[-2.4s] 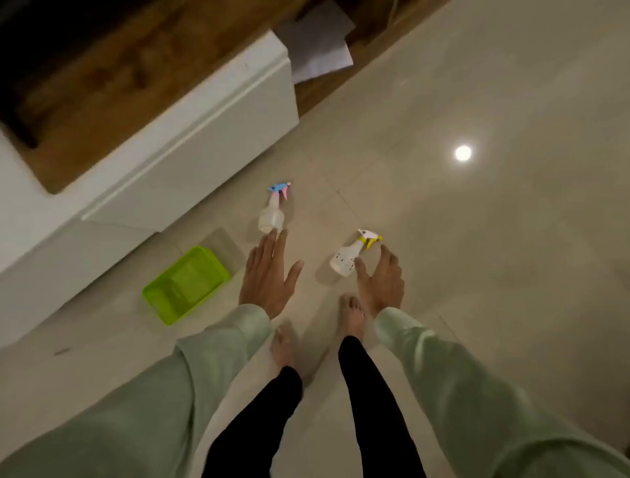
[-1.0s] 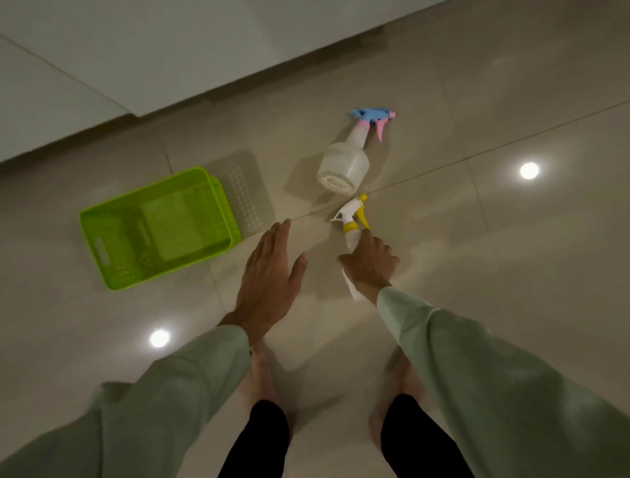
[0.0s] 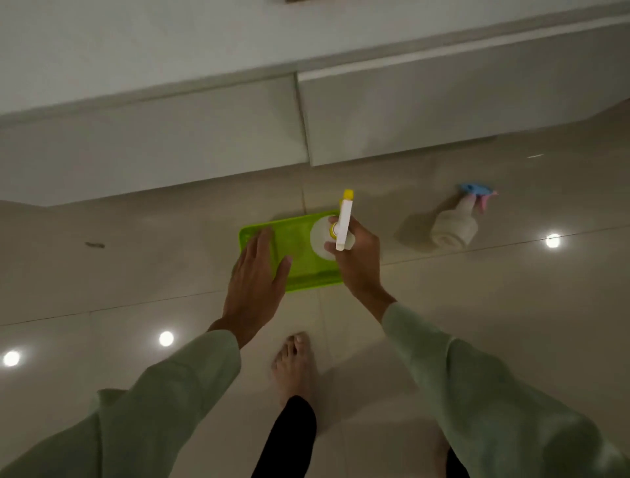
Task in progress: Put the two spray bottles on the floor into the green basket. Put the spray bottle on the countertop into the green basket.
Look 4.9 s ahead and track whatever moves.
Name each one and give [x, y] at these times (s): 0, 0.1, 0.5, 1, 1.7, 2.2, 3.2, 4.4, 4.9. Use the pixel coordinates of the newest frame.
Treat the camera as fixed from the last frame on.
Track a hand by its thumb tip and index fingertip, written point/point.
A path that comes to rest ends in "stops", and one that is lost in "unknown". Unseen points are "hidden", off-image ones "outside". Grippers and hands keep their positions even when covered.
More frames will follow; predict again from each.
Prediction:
spray bottle with yellow nozzle: [335, 234] [320, 235] [318, 231] [329, 229] stops
spray bottle with blue and pink head: [460, 220] [460, 220] [460, 220] [460, 220] [454, 218] [447, 224] [259, 250] stops
left hand: [287, 257]/[268, 228] [278, 250]/[260, 222] [277, 241]/[262, 214] [325, 231]/[311, 197] [422, 226]/[414, 198] [374, 247]/[359, 213] [202, 268]/[193, 243] outside outside
right hand: [326, 249]/[329, 226] [320, 246]/[320, 231] [322, 241]/[320, 226] [401, 261]/[414, 224] [437, 209]/[463, 205] [423, 232]/[439, 205] [257, 261]/[260, 242] [46, 191]/[59, 66] outside

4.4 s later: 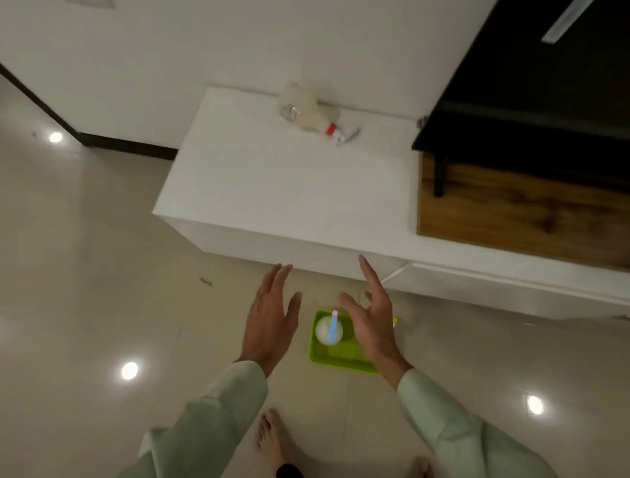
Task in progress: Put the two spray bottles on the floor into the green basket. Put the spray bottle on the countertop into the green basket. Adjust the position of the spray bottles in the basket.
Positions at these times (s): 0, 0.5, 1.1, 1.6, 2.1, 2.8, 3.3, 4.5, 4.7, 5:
spray bottle with yellow nozzle: [395, 323] [395, 323] [395, 323] [395, 323] [395, 323] [395, 323] [395, 323] [395, 323] [375, 330] [373, 330]
spray bottle with red collar: [309, 113] [309, 113] [309, 113] [305, 104] [312, 116] [382, 349] [362, 356] [355, 345] stops
left hand: [296, 294]/[289, 265] [226, 190]/[220, 158] [224, 87]/[226, 66] [239, 82]/[247, 65] [247, 85]/[259, 70] [346, 286]/[362, 266] [330, 318]/[343, 304] [341, 321]/[330, 309] [337, 319]/[333, 320] [332, 316]/[330, 318]
right hand: [340, 297]/[360, 258] [291, 185]/[328, 164] [283, 75]/[307, 113] [302, 59]/[304, 112] [289, 80]/[321, 108] [394, 339]/[403, 345] [357, 351]/[370, 354] [388, 350]/[401, 345] [380, 326]/[392, 325] [381, 331]/[385, 325]

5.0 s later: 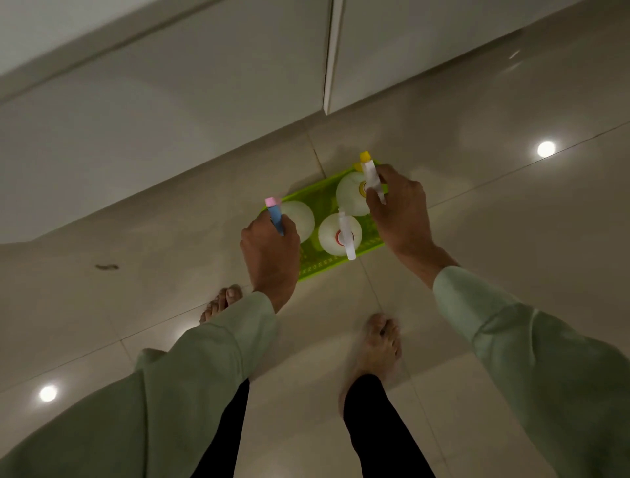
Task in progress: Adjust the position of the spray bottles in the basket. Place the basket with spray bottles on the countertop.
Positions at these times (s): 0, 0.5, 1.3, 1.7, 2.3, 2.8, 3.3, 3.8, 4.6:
spray bottle with yellow nozzle: [359, 190] [362, 190] [367, 190] [367, 190] [366, 190] [372, 194] [414, 113] hidden outside
spray bottle with blue and pink head: [291, 220] [293, 218] [292, 222] [292, 222] [292, 221] [284, 222] [168, 185] hidden outside
spray bottle with red collar: [342, 236] [342, 236] [342, 234] [343, 234] [343, 233] [340, 242] [313, 249] hidden outside
green plastic basket: [327, 221] [327, 221] [327, 221] [327, 221] [331, 222] [330, 228] [304, 211] outside outside
left hand: [281, 215]/[281, 219] [290, 209]/[285, 216] [296, 230]/[268, 223] [276, 229]/[264, 227] [289, 255]/[261, 217] [268, 263]/[246, 217] [99, 314]/[53, 169] unknown
right hand: [372, 185]/[373, 172] [371, 190]/[376, 177] [346, 235]/[348, 221] [354, 228]/[370, 218] [387, 215]/[389, 180] [407, 227]/[390, 201] [493, 218]/[452, 157] unknown

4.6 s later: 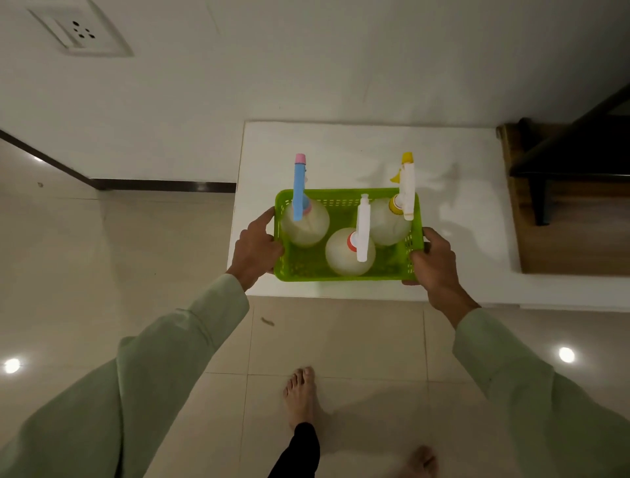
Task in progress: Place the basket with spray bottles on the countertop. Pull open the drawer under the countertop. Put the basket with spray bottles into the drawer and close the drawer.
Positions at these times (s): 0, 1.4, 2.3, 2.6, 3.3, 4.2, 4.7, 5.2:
spray bottle with yellow nozzle: [393, 211] hidden [384, 201] [384, 201] [384, 201] [391, 209] [417, 291] [413, 337]
spray bottle with blue and pink head: [304, 214] hidden [298, 202] [298, 202] [298, 202] [301, 209] [319, 289] [327, 333]
spray bottle with red collar: [352, 246] hidden [352, 247] [352, 247] [352, 247] [353, 249] [375, 338] [376, 377]
green plastic basket: [348, 236] [338, 209] [338, 209] [338, 209] [338, 209] [341, 226] [362, 305] [367, 351]
white drawer: hidden [348, 275] [367, 327] [367, 338] [369, 363] stops
left hand: [277, 250]/[276, 208] [279, 293]/[302, 286] [338, 376]/[334, 352] [329, 396]/[333, 378] [338, 422]/[336, 391] [277, 281]/[279, 253] [297, 363]/[300, 340] [313, 400]/[309, 381]
right hand: [418, 256]/[406, 236] [400, 296]/[375, 287] [391, 367]/[386, 353] [404, 402]/[386, 377] [386, 426]/[385, 397] [423, 277]/[406, 256] [445, 362]/[431, 334] [440, 395]/[432, 366]

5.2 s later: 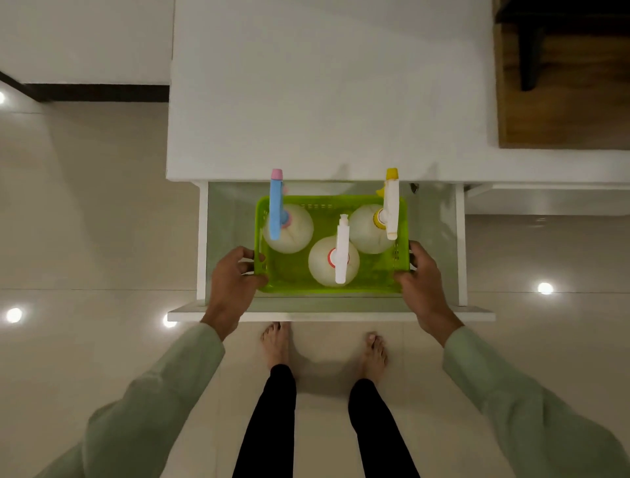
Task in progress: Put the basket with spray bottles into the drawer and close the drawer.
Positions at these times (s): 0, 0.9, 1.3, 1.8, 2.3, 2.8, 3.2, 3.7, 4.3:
spray bottle with yellow nozzle: [377, 224] [364, 233] [359, 239] [360, 246] [361, 245] [361, 244] [361, 244] [361, 233] hidden
spray bottle with blue and pink head: [285, 223] [296, 232] [297, 240] [297, 244] [298, 244] [301, 243] [301, 243] [301, 233] hidden
spray bottle with red collar: [335, 259] [331, 258] [331, 264] [331, 270] [332, 269] [333, 269] [333, 269] [333, 259] [333, 192]
green plastic basket: [332, 245] [328, 250] [328, 255] [328, 258] [329, 258] [332, 257] [332, 257] [331, 247] [331, 194]
white drawer: [332, 253] [332, 253] [332, 253] [332, 253] [332, 253] [332, 253] [332, 249] [331, 243] [331, 203]
left hand: [268, 282]/[262, 264] [277, 278]/[275, 262] [278, 281]/[278, 270] [279, 273]/[277, 269] [282, 283]/[277, 270] [267, 283]/[266, 271] [279, 306]/[272, 317] [292, 300]/[280, 301] [290, 221]/[273, 213]
right hand: [400, 275]/[394, 249] [384, 266]/[376, 249] [381, 264]/[377, 250] [375, 270]/[377, 264] [376, 272]/[380, 266] [405, 281]/[411, 264] [418, 315]/[402, 321] [385, 294]/[388, 292] [397, 197]/[390, 207]

